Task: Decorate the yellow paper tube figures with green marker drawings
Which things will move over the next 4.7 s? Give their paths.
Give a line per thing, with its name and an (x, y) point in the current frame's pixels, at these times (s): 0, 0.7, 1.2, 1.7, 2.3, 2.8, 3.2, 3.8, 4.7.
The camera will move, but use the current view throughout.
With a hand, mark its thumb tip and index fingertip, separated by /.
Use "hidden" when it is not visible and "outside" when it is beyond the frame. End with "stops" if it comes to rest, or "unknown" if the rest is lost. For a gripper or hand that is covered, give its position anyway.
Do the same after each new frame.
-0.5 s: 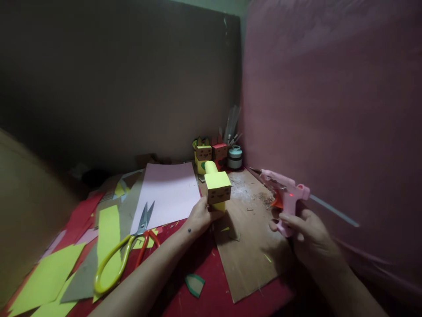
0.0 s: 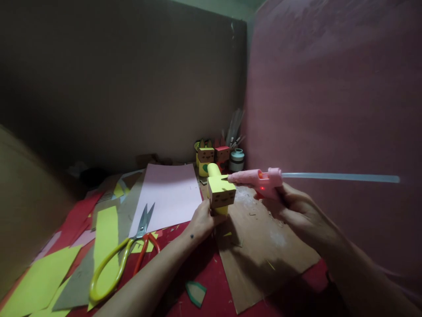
pink hot glue gun: (262, 180) (247, 178) (246, 178) (247, 178) (248, 177) (250, 177) (251, 177) (255, 177) (266, 177)
right hand: (260, 196)/(244, 187) (248, 192)/(236, 185) (247, 191)/(240, 189) (248, 190)/(238, 179) (248, 189)/(236, 176) (250, 190)/(237, 178) (250, 190)/(238, 179) (254, 190)/(240, 183) (265, 192)/(253, 182)

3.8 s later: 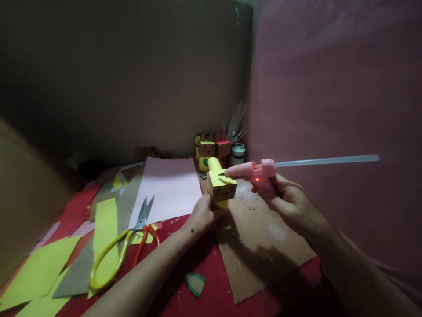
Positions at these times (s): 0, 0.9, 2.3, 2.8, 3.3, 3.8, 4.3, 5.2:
pink hot glue gun: (257, 172) (269, 172) (268, 172) (271, 172) (274, 171) (268, 171) (276, 171) hidden
right hand: (256, 185)/(242, 177) (267, 187)/(255, 177) (266, 188)/(254, 176) (268, 188)/(259, 180) (270, 187)/(260, 178) (264, 189)/(254, 178) (272, 186)/(259, 175) unknown

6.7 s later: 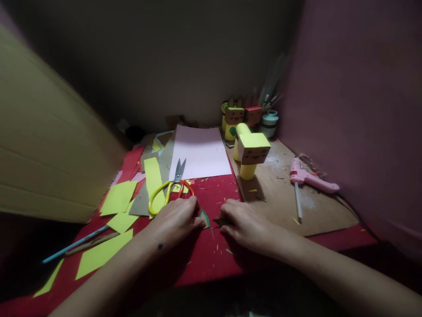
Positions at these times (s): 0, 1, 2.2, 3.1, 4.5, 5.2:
green-edged cardboard ear: (204, 219) (209, 185) (239, 131) (242, 133) stops
green-edged cardboard ear: (218, 221) (298, 142) (263, 130) stops
left hand: (199, 220)/(194, 217) (214, 190)/(210, 193) (243, 130)/(237, 132) (244, 133)/(240, 135) stops
right hand: (225, 227)/(225, 228) (292, 140)/(289, 145) (262, 128)/(257, 131) (262, 129)/(258, 131) (259, 130)/(256, 133) (259, 133)/(255, 128)

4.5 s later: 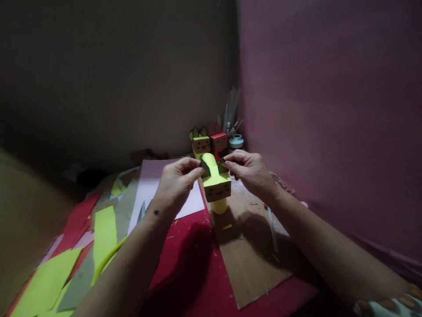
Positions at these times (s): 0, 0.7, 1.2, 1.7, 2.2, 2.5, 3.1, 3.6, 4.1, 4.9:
left hand: (207, 169)/(204, 170) (206, 170)/(204, 170) (206, 171)/(203, 171) (208, 171)/(204, 170) (210, 171)/(204, 170) (207, 168)/(203, 170) (214, 158)/(215, 154) (217, 155)/(217, 163) (200, 145)/(203, 149) (204, 172)/(199, 169)

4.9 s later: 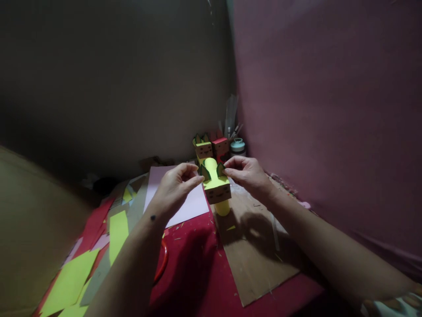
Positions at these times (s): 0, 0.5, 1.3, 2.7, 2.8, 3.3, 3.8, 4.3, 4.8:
left hand: (206, 176)/(201, 174) (206, 170)/(204, 173) (217, 165)/(217, 165) unknown
right hand: (222, 170)/(225, 170) (223, 171)/(225, 170) (221, 171)/(222, 171) (221, 171)/(222, 171) (221, 170)/(222, 171) (220, 168)/(224, 173) (220, 167)/(222, 166) (216, 161)/(222, 168) (215, 161)/(223, 168)

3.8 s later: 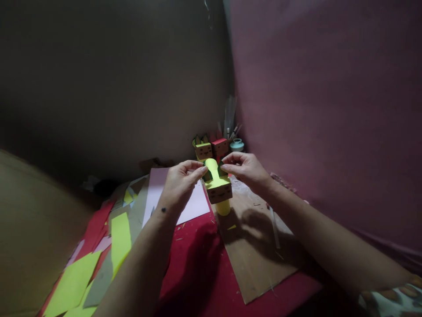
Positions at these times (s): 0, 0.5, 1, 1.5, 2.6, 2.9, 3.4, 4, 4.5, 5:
yellow paper tube figure with cardboard box head: (219, 188) (219, 188) (219, 188) (219, 188) (218, 189) (215, 186) (211, 185) (217, 184) (221, 178) (222, 183)
left hand: (209, 167)/(206, 170) (210, 165)/(209, 172) (209, 164)/(209, 173) (203, 163)/(204, 169) (224, 200)/(222, 193) (226, 204)/(221, 194) (226, 202)/(219, 193) (221, 199)/(219, 190) unknown
right hand: (220, 167)/(222, 166) (216, 161)/(222, 168) (215, 161)/(223, 168) (217, 155)/(225, 165) (218, 213)/(213, 199) (216, 211)/(212, 199) (216, 205)/(210, 194) (219, 209)/(214, 191) (222, 202)/(216, 184) (223, 207)/(217, 189)

